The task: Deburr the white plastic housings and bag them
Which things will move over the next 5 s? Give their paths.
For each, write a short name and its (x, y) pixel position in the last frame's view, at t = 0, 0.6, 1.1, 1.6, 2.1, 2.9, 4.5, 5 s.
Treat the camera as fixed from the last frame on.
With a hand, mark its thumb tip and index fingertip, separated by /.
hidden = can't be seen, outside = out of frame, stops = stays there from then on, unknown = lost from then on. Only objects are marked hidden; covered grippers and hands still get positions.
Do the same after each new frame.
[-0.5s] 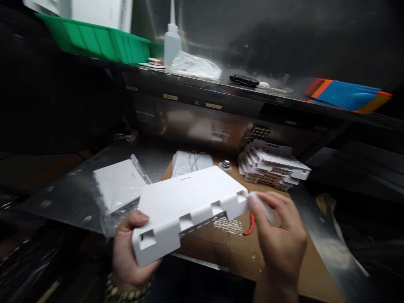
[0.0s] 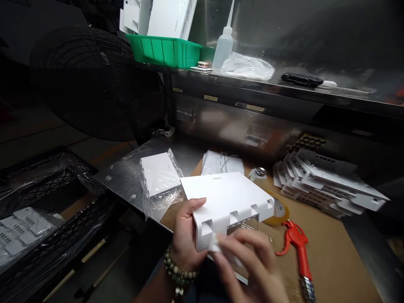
white plastic housing: (227, 205) (226, 201) (231, 213) (233, 217) (235, 221) (246, 219) (223, 198) (225, 198)
small white sponge block: (218, 247) (334, 274) (320, 264) (316, 261) (314, 267) (330, 260) hidden (210, 236)
left hand: (205, 197)/(219, 188) (159, 189)/(198, 183) (167, 195)/(196, 198) (177, 196)/(210, 201) (202, 205)/(204, 200) (226, 223)/(231, 220) (208, 186)/(220, 181) (213, 195)/(207, 170)
right hand: (225, 246)/(221, 239) (337, 270)/(343, 263) (325, 261)/(322, 252) (304, 252)/(300, 243) (292, 249)/(284, 244) (312, 243)/(296, 240) unknown

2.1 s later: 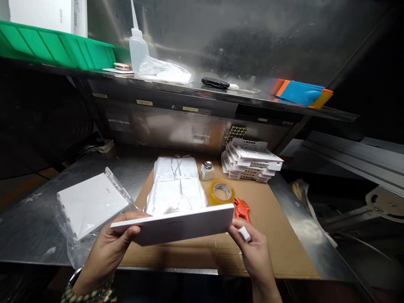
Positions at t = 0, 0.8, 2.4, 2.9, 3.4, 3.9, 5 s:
white plastic housing: (180, 226) (190, 219) (165, 207) (165, 207) (161, 206) (150, 218) (171, 229)
small white sponge block: (244, 234) (255, 221) hidden (144, 260) (222, 218) (210, 223) (223, 192)
left hand: (139, 226)/(146, 218) (164, 235)/(168, 230) (145, 202)/(163, 190) (149, 211)/(145, 183) (123, 221)/(136, 193) (99, 236)/(112, 204) (146, 246)/(139, 202)
right hand: (229, 228)/(226, 225) (243, 214)/(236, 216) unknown

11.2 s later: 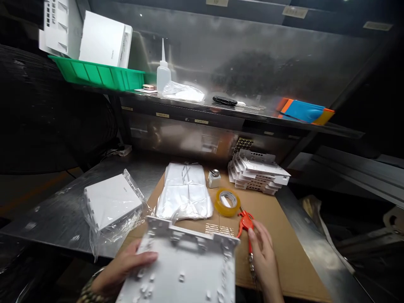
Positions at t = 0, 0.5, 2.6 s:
white plastic housing: (183, 268) (245, 260) outside
left hand: (155, 252)/(161, 246) (202, 219)/(203, 219) (170, 231)/(168, 231)
right hand: (250, 231)/(250, 222) (281, 263)/(269, 251) (203, 265)/(190, 253)

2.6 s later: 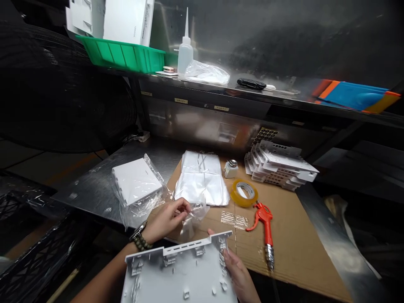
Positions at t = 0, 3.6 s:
white plastic housing: (180, 276) (193, 203)
left hand: (190, 214)/(188, 215) (181, 213)/(181, 204)

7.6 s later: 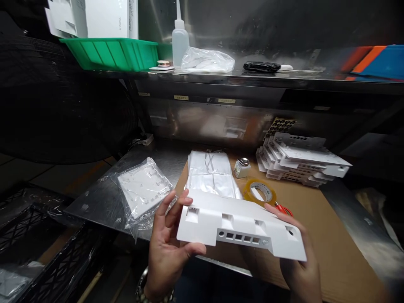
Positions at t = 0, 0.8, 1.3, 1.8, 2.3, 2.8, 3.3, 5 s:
white plastic housing: (240, 226) (252, 223) (251, 219) (227, 204) (235, 206) (231, 221) (241, 223) (199, 195)
left hand: (203, 244)/(171, 194) (208, 227)/(187, 191) (195, 223)/(182, 194) (188, 215)/(177, 191) (196, 222)/(182, 194) (194, 206)/(193, 199) (212, 227)/(212, 223) (171, 198)/(186, 185)
right hand: (280, 239)/(276, 217) (308, 270)/(313, 271) (329, 276)/(337, 263) (291, 241)/(276, 219) (286, 240)/(276, 226) (281, 244)/(274, 229) (287, 238)/(288, 225) unknown

